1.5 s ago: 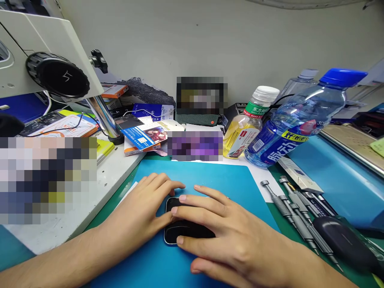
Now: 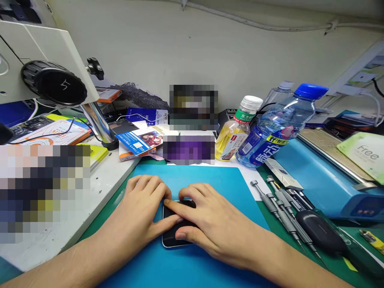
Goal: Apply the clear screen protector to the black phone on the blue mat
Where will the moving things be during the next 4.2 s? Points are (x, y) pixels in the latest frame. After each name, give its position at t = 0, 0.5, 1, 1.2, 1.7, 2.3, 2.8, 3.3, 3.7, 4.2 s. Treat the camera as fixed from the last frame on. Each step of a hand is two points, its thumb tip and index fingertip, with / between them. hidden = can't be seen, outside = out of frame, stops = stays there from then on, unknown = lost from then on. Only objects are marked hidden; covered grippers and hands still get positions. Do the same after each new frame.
left hand: (176, 211)/(167, 204) (179, 212)/(167, 205) (181, 214)/(166, 206) (181, 213)/(167, 206) (180, 214)/(166, 207) (179, 214)/(166, 207) (181, 219)/(189, 208) (184, 247)/(192, 215) stops
right hand: (173, 234)/(165, 206) (191, 229)/(179, 208) (214, 205)/(210, 213) (216, 212)/(213, 213) (224, 241)/(206, 204) (213, 249)/(198, 205) (201, 245)/(189, 206) (204, 237)/(189, 205) (223, 241)/(199, 200) (207, 245)/(192, 204)

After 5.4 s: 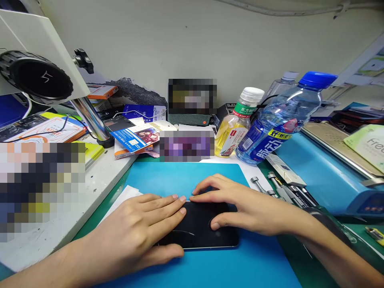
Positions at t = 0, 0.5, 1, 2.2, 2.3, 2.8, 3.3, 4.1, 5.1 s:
right hand: (209, 231)/(190, 203) (216, 204)/(199, 196) (208, 236)/(193, 202) (206, 235)/(190, 203) (212, 240)/(192, 203) (205, 241)/(190, 203) (207, 228)/(190, 204) (223, 235)/(195, 201) (221, 231)/(194, 202)

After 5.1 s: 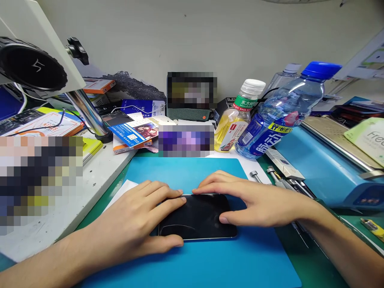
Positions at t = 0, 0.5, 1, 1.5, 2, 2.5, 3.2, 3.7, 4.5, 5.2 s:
left hand: (181, 235)/(188, 203) (180, 233)/(188, 204) (180, 234)/(187, 203) (181, 233)/(188, 203) (185, 237)/(186, 207) (180, 234)/(187, 208) (152, 226)/(182, 210) (156, 230)/(181, 209) (166, 233)/(182, 209) (161, 233)/(182, 211)
right hand: (220, 223)/(194, 195) (208, 228)/(191, 197) (215, 230)/(191, 196) (209, 231)/(190, 198) stops

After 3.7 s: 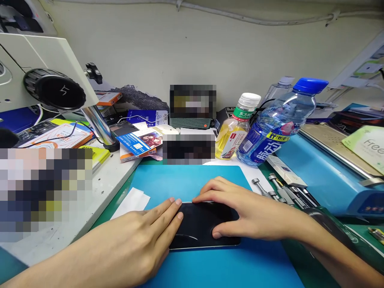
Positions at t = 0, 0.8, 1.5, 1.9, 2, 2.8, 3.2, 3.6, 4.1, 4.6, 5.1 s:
left hand: (161, 238)/(185, 217) (171, 241)/(186, 217) (166, 241)/(185, 219) (166, 244)/(185, 221) (167, 244)/(185, 222) (164, 248)/(183, 227) (175, 250)/(198, 216) (168, 251)/(184, 228) (162, 250)/(182, 229) (162, 250)/(183, 229) (157, 248)/(183, 228)

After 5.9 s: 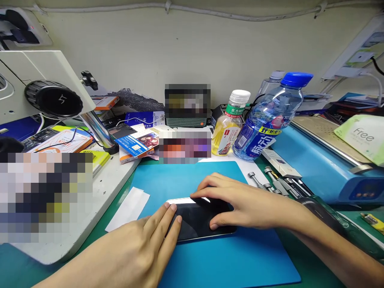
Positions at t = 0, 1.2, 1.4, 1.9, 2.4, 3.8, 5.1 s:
left hand: (151, 245)/(180, 223) (158, 243)/(180, 222) (156, 244)/(181, 222) (157, 243)/(181, 221) (159, 245)/(181, 222) (159, 246)/(180, 225) (178, 234)/(184, 200)
right hand: (208, 226)/(193, 202) (208, 228)/(192, 201) (207, 228)/(191, 201) (208, 229)/(191, 201) (212, 254)/(187, 196) (202, 240)/(189, 201) (204, 237)/(189, 199)

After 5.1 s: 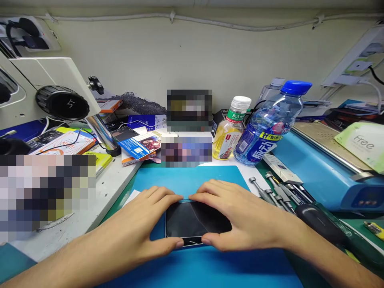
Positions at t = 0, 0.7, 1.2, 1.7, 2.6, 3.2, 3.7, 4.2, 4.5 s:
clear screen protector: (199, 218) (196, 201) (200, 203) (200, 223) stops
left hand: (179, 239)/(185, 205) (175, 216)/(175, 187) (175, 220)/(175, 188) (172, 239)/(176, 202) (170, 245)/(177, 205) (173, 248)/(178, 203) (174, 254)/(178, 203) stops
right hand: (204, 243)/(190, 204) (211, 220)/(198, 183) (217, 216)/(207, 175) (221, 233)/(214, 187) (220, 233)/(214, 193) (222, 233)/(215, 192) (222, 233)/(214, 193) (217, 232)/(214, 192) (216, 233)/(213, 193)

